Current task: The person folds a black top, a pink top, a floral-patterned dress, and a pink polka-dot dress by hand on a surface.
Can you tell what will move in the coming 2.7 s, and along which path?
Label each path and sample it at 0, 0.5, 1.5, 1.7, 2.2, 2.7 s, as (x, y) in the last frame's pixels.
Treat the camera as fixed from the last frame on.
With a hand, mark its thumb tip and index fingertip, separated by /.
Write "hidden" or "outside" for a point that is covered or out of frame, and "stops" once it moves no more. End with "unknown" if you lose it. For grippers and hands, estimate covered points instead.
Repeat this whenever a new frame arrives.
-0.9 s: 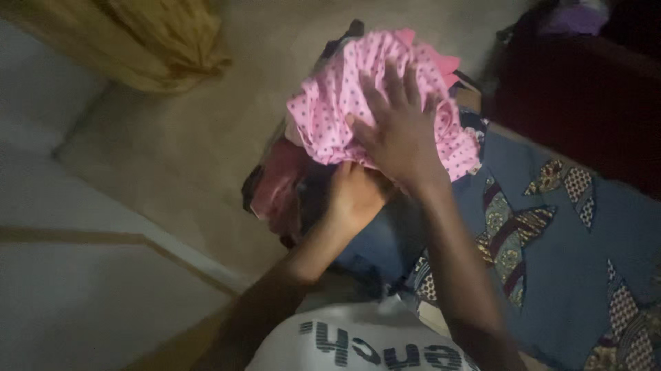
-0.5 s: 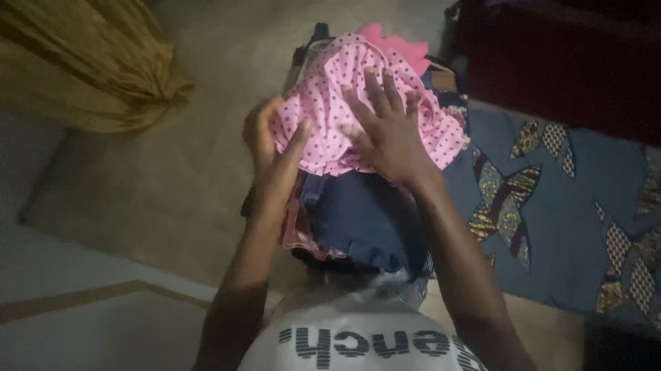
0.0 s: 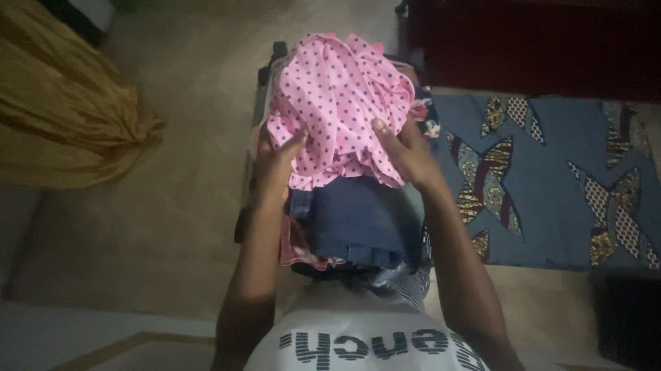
pink polka-dot dress: (339, 111) (384, 99) (632, 150) (624, 158) (655, 152) (660, 151)
left hand: (304, 133)/(276, 114) (297, 134)/(308, 99) (551, 141)/(573, 143) (547, 139)/(562, 142) (658, 163)/(656, 131) (647, 151)/(657, 124)
right hand: (376, 121)/(399, 98) (441, 138)/(418, 124) outside (654, 176)/(660, 162) outside outside

